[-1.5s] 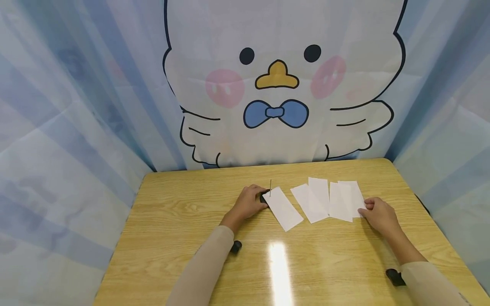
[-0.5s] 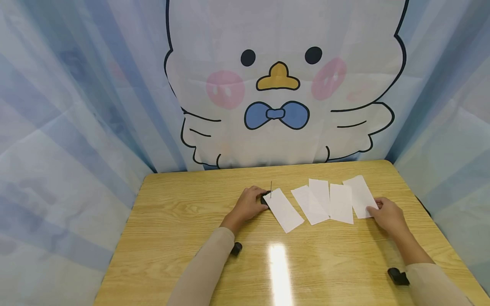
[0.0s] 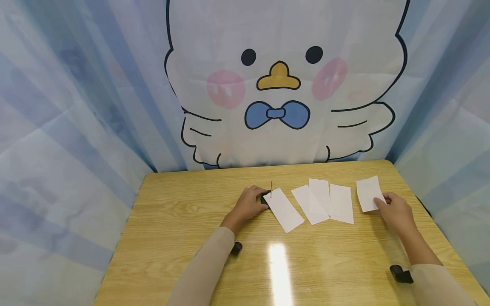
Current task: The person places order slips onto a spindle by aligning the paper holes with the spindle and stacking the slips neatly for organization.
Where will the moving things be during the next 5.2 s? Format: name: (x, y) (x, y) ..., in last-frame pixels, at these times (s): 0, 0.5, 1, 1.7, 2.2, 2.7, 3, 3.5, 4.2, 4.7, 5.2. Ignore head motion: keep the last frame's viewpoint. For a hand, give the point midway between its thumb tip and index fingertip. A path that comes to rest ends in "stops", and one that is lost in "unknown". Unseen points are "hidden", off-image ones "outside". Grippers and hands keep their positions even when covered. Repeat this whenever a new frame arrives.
white paper order slip: (370, 194) (363, 186) (355, 179) (340, 171) (324, 167) (312, 167) (301, 168) (295, 172) (291, 184) (289, 189) (289, 191)
left hand: (269, 197) (269, 197) (269, 197) (265, 183) (268, 169) (278, 158) (278, 154) (278, 161) (273, 170) (271, 176) (271, 177)
right hand: (379, 196) (373, 189) (364, 183) (348, 177) (335, 174) (321, 172) (313, 175) (308, 180) (305, 190) (303, 195) (304, 196)

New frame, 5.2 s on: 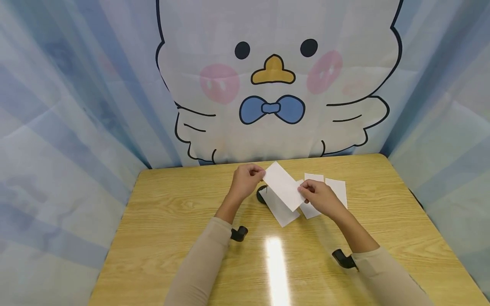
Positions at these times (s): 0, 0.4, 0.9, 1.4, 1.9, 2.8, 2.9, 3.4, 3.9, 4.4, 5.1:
white paper order slip: (284, 186) (284, 186) (284, 188) (283, 192) (281, 196) (280, 204) stops
left hand: (267, 173) (266, 173) (266, 173) (266, 177) (266, 181) (266, 189) (266, 189) (265, 189) (261, 187) (262, 191) (264, 193)
right hand: (299, 190) (299, 191) (298, 192) (298, 196) (296, 201) (294, 210) (294, 210) (295, 210) (306, 199) (325, 192) (342, 196)

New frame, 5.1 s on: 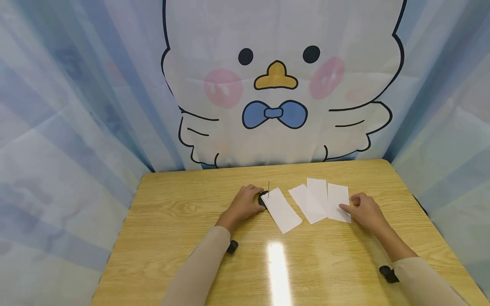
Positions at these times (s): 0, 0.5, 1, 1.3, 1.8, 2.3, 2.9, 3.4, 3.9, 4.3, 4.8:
white paper order slip: (338, 202) (338, 202) (339, 202) (339, 202) (339, 202) (340, 203) (341, 204) (343, 202) (347, 198) (345, 190) (336, 181)
left hand: (266, 197) (267, 199) (267, 199) (267, 199) (267, 199) (267, 199) (267, 199) (267, 199) (266, 198) (265, 196) (261, 182)
right hand: (345, 201) (345, 203) (346, 204) (346, 204) (347, 204) (349, 205) (349, 204) (353, 201) (357, 195) (354, 188) (345, 179)

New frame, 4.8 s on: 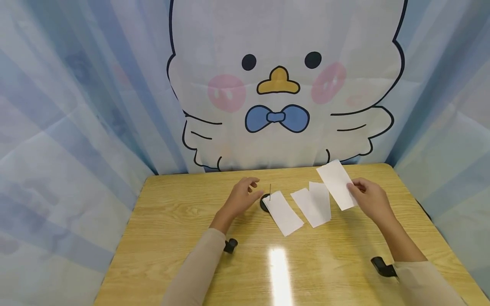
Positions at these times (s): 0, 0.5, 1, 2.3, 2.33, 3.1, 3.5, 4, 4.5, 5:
white paper order slip: (338, 184) (321, 179) (299, 181) (287, 192) (287, 192) (287, 194) (287, 195) (287, 195) stops
left hand: (263, 185) (267, 173) (274, 168) (271, 176) (271, 176) (270, 179) (270, 181) stops
right hand: (347, 183) (331, 177) (309, 178) (298, 191) (298, 191) (299, 193) (299, 194) (299, 195) (299, 197) (298, 199)

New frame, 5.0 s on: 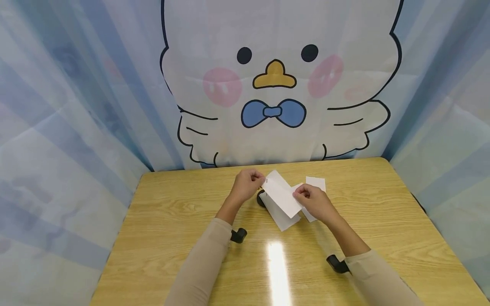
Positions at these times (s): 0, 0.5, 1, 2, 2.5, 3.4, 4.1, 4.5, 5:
white paper order slip: (283, 194) (282, 200) (280, 205) (280, 208) stops
white paper order slip: (316, 183) (316, 183) (316, 183) (316, 183) (316, 183) (316, 183) (321, 194) stops
left hand: (266, 179) (266, 184) (266, 189) (266, 192) (266, 190) (266, 196) stops
right hand: (295, 194) (294, 201) (292, 207) (292, 212) (302, 204) (325, 194) (326, 196) (328, 196) (330, 197)

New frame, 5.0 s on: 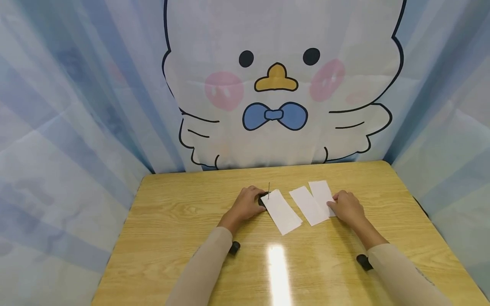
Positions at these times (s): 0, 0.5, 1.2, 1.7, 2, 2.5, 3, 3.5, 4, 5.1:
white paper order slip: (323, 199) (325, 198) (327, 196) (332, 194) (331, 187) (321, 181) (305, 179) (290, 183) (285, 186) (286, 192)
left hand: (267, 199) (267, 199) (267, 199) (265, 197) (263, 189) (264, 174) (273, 166) (273, 166) (269, 172) (268, 175)
right hand: (332, 201) (335, 201) (336, 198) (338, 189) (337, 185) (328, 179) (313, 180) (299, 184) (296, 188) (299, 195)

